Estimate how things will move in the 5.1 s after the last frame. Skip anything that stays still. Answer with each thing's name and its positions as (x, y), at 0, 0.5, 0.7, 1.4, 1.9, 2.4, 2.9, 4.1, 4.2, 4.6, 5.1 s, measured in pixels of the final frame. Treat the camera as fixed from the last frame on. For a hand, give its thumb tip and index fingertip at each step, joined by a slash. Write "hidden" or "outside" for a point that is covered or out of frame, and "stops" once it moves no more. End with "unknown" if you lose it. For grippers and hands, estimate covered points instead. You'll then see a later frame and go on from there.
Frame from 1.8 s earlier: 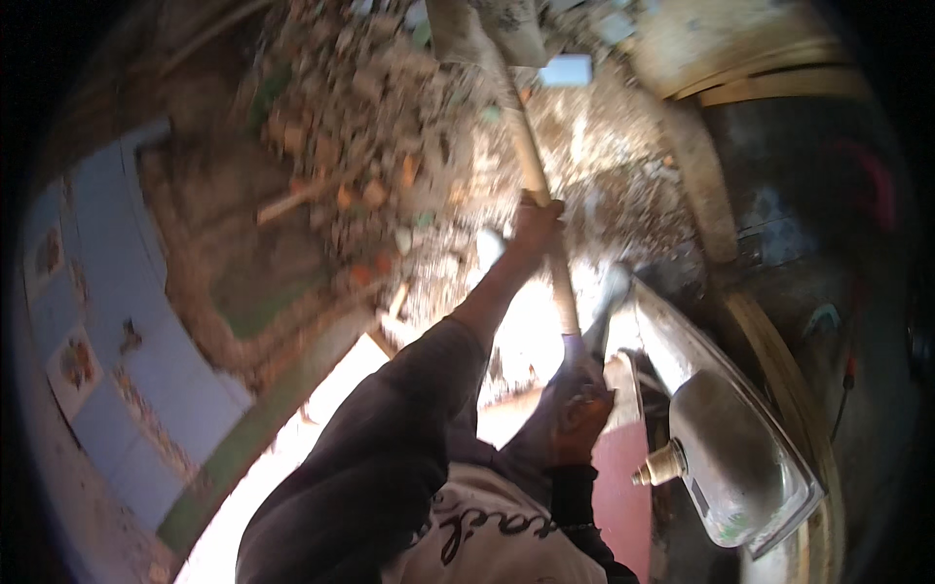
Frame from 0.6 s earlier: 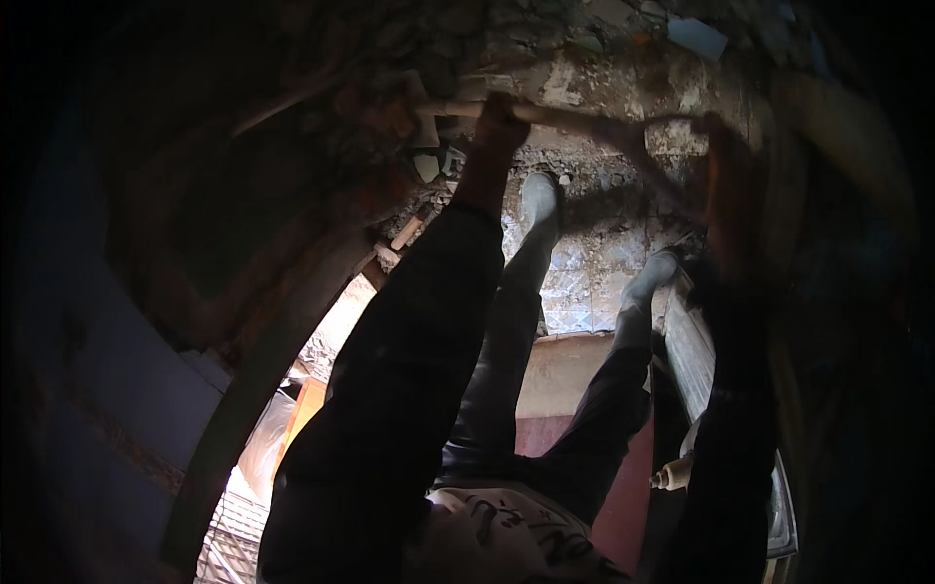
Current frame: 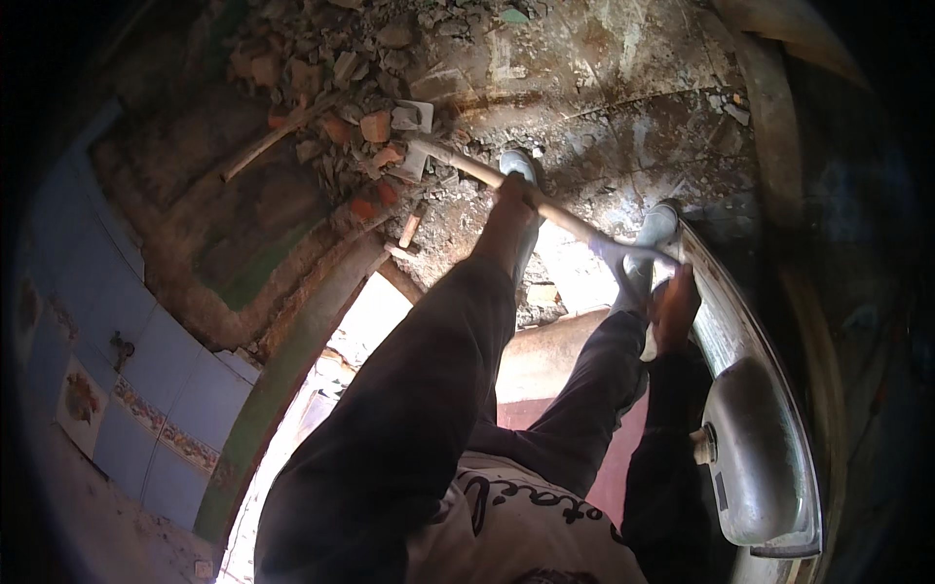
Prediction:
shovel with wooden shaft and purple D-grip: (526, 193) (643, 172) (696, 155) (586, 192) (402, 117) (478, 154) (531, 223) (512, 154) (472, 126) (421, 122) (454, 136)
left hand: (523, 171)/(523, 175) (681, 228)/(653, 208) (710, 203)/(673, 164) (637, 191)/(642, 197) (456, 103)/(454, 95) (469, 135)/(468, 140) (554, 219)/(554, 223) (567, 154)/(564, 147) (528, 122)/(525, 115) (433, 111)/(429, 107) (441, 125)/(442, 127)
right hand: (688, 267)/(673, 278) (663, 385)/(686, 378) (654, 378)/(681, 372) (777, 391)/(799, 387) (526, 59)/(551, 68) (619, 167)/(613, 186) (664, 362)/(675, 356) (697, 300)/(734, 262) (603, 192)/(618, 139) (497, 62)/(515, 81) (601, 126)/(598, 145)

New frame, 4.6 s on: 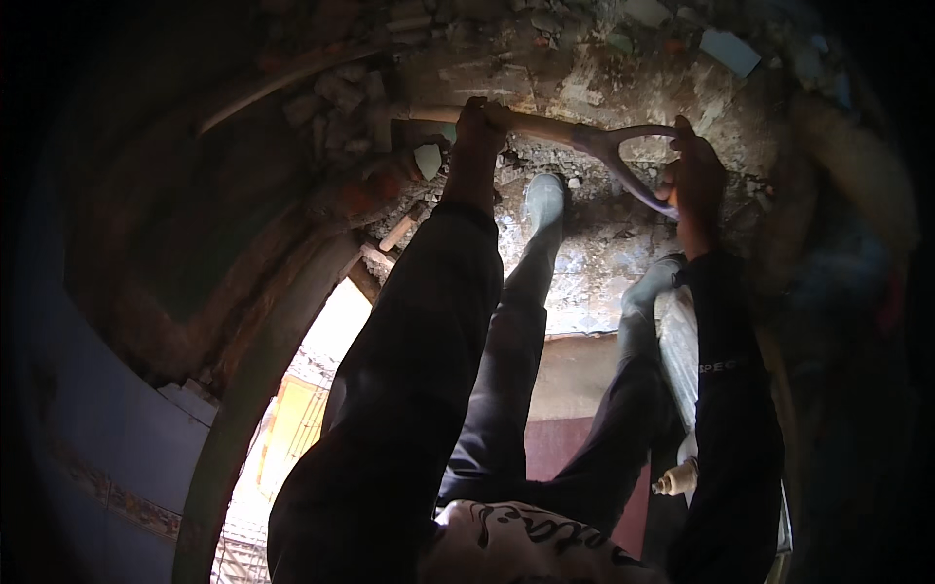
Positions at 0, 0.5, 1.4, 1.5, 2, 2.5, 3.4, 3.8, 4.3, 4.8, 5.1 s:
shovel with wooden shaft and purple D-grip: (500, 120) (513, 144) (734, 270) (827, 273) (652, 312) (619, 319) (622, 149) (465, 118) (527, 167) (558, 329) (801, 328)
left hand: (491, 104)/(485, 97) (482, 120)/(481, 123) (765, 326)/(751, 301) (825, 338)/(817, 292) (674, 312)/(673, 318) (630, 307)/(630, 311) (657, 153)/(649, 143) (464, 110)/(460, 105) (519, 158)/(509, 152) (591, 336)/(587, 338) (770, 425)/(761, 399)
right hand: (678, 121)/(670, 142) (684, 194)/(668, 207) (709, 456)/(688, 443) (715, 448)/(689, 436) (699, 472)/(715, 469) (713, 480)/(724, 478) (847, 348)/(877, 313) (656, 103)/(649, 127) (727, 217)/(705, 231) (680, 466)/(672, 464) (672, 507)/(679, 496)

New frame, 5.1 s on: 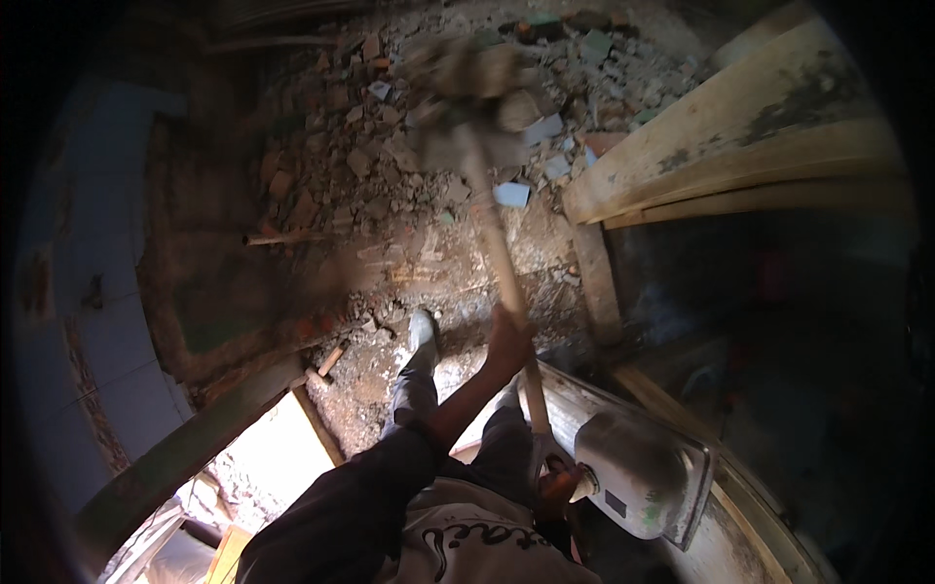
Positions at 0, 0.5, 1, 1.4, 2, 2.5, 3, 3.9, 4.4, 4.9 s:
shovel with wooden shaft and purple D-grip: (504, 274) (453, 290) (375, 335) (380, 332) (378, 336) (339, 372) (283, 419) (292, 448) (300, 445) (302, 435)
left hand: (524, 327)/(503, 314) (485, 318)/(466, 312) (421, 340)/(412, 326) (420, 311)/(421, 306) (425, 308)/(435, 309) (383, 337)/(393, 338) (349, 372)/(364, 368) (359, 437)/(363, 423) (359, 435)/(363, 420) (415, 456)/(415, 451)
right hand: (546, 468)/(550, 460) (565, 469)/(546, 469) (527, 424)/(508, 431) (430, 400)/(441, 388) (406, 409)/(417, 391) (347, 450)/(361, 423) (313, 450)/(319, 430) (326, 483)/(326, 457) (333, 478)/(332, 452) (331, 461)/(334, 435)

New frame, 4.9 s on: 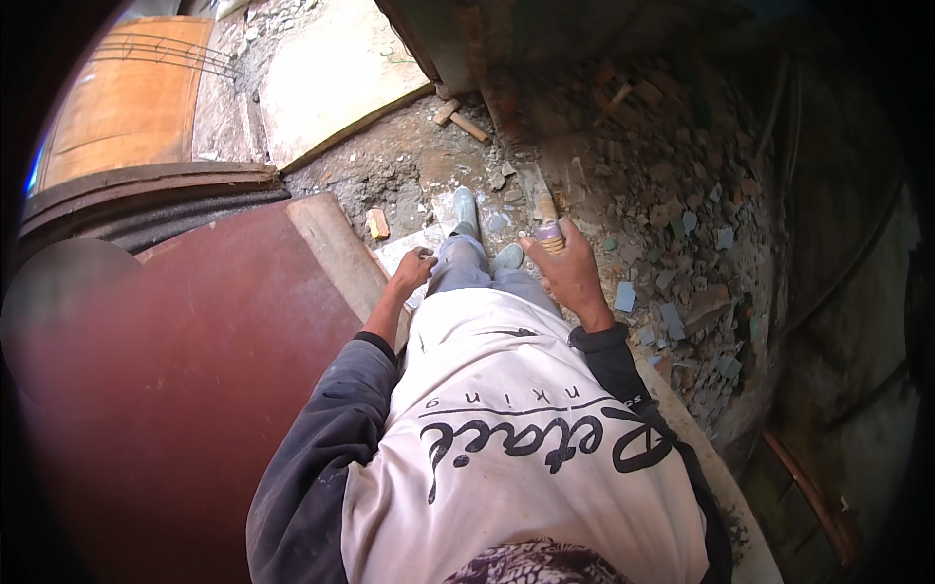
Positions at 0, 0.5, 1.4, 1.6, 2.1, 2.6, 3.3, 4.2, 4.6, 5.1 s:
shovel with wooden shaft and purple D-grip: (545, 207) (546, 221) (428, 187) (375, 190) (327, 203) (324, 175) (318, 196) (329, 213) (348, 238) (351, 255)
left hand: (434, 260)/(431, 255) (426, 273)/(427, 274) (466, 239)/(475, 223) (428, 228)/(447, 220) (328, 207)/(340, 204) (289, 165)/(321, 163) (286, 244)/(289, 242) (279, 269)/(280, 266) (265, 286)/(270, 289) (261, 279)/(257, 282)
right hand: (526, 244)/(549, 244) (549, 243)/(565, 248) (445, 230)/(461, 222) (392, 238)/(406, 218) (321, 232)/(323, 213) (409, 201)/(417, 186) (489, 203)/(496, 201) (465, 211)/(475, 211) (473, 165)/(480, 164) (474, 135)/(482, 123)

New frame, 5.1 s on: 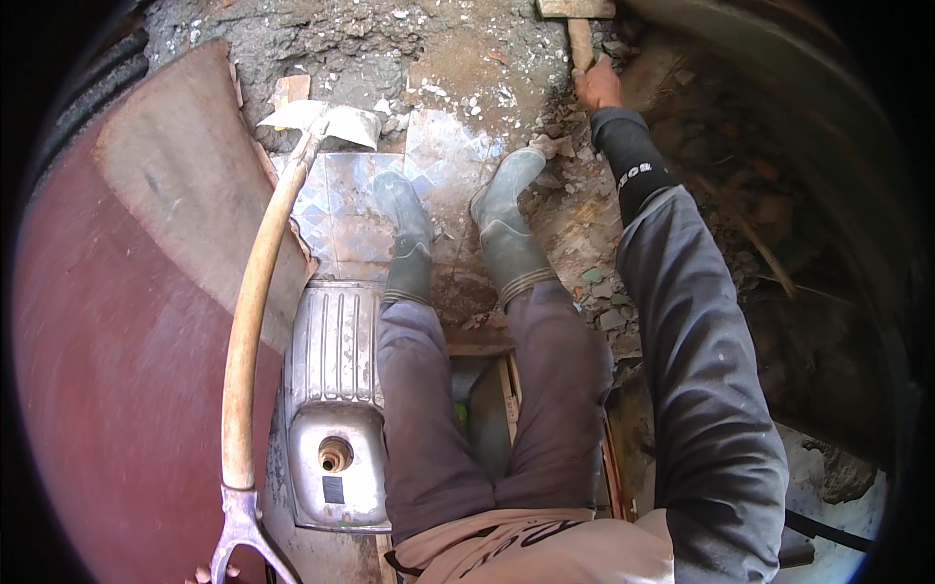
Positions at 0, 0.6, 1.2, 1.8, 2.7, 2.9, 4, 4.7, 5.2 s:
shovel with wooden shaft and purple D-grip: (245, 321) (226, 337) (221, 333) (220, 331) (218, 330) (212, 338) (215, 345) stops
short sledgehammer with wooden handle: (580, 35) (525, 53) (477, 89) (346, 134) (272, 161) (367, 100) (603, 97) (472, 76) (511, 96)
left hand: outside outside outside/(159, 571) outside/(154, 557) outside/(151, 563) outside/(152, 572) outside/(146, 572) outside/(152, 567) outside/(144, 561)
right hand: (573, 67)/(600, 58) (507, 84)/(518, 86) (475, 129)/(497, 127) (367, 189)/(394, 158) (317, 204)/(344, 176) (392, 154)/(398, 134) (592, 107)/(596, 125) (495, 121)/(485, 110) (517, 125)/(524, 141)

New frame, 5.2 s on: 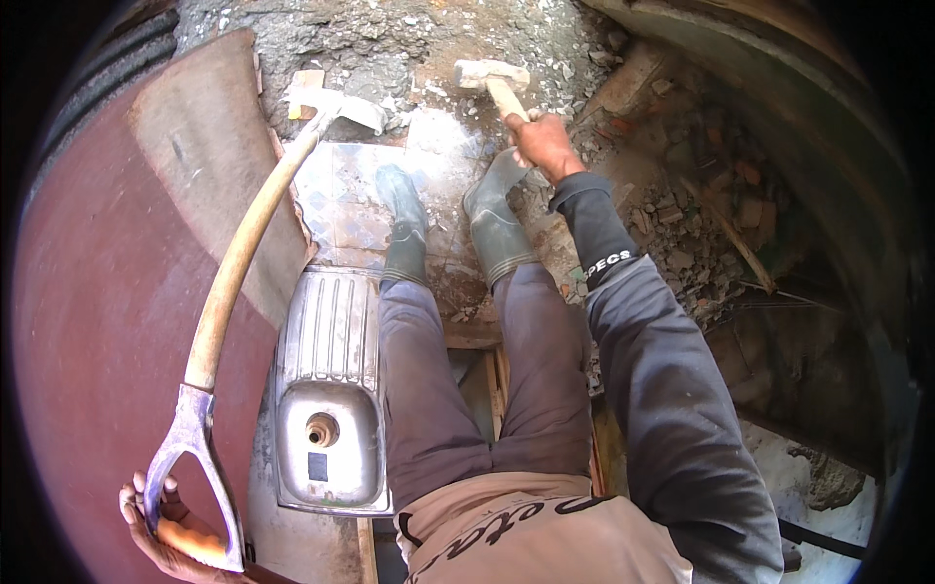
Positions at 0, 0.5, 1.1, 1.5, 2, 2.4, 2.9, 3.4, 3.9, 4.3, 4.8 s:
shovel with wooden shaft and purple D-grip: (222, 295) (219, 282) (220, 280) (220, 284) (220, 285) (213, 272) (219, 280) (212, 273) (214, 273) (227, 240) (217, 237)
short sledgehammer with wooden handle: (501, 93) (418, 76) (587, 89) (372, 115) (612, 65) (434, 80) (605, 91) (477, 44) (580, 141) (453, 144) (515, 150)
left hand: (139, 524)/(119, 493) (130, 525)/(116, 488) (133, 513)/(114, 481) (135, 516)/(116, 488) (129, 517)/(115, 483) (123, 520)/(102, 489) (118, 513)/(103, 478) (119, 514)/(99, 483) (118, 512)/(101, 480) (119, 501)/(96, 482) (97, 515)/(73, 486)
right hand: (506, 119)/(512, 134) (436, 130)/(459, 124) (573, 107)/(577, 109) (395, 142)/(423, 137) (605, 81)/(607, 103) (453, 112)/(477, 104) (599, 104)/(608, 120) (492, 72)/(510, 67) (581, 160)/(583, 167) (466, 167)/(474, 163) (522, 167)/(527, 165)

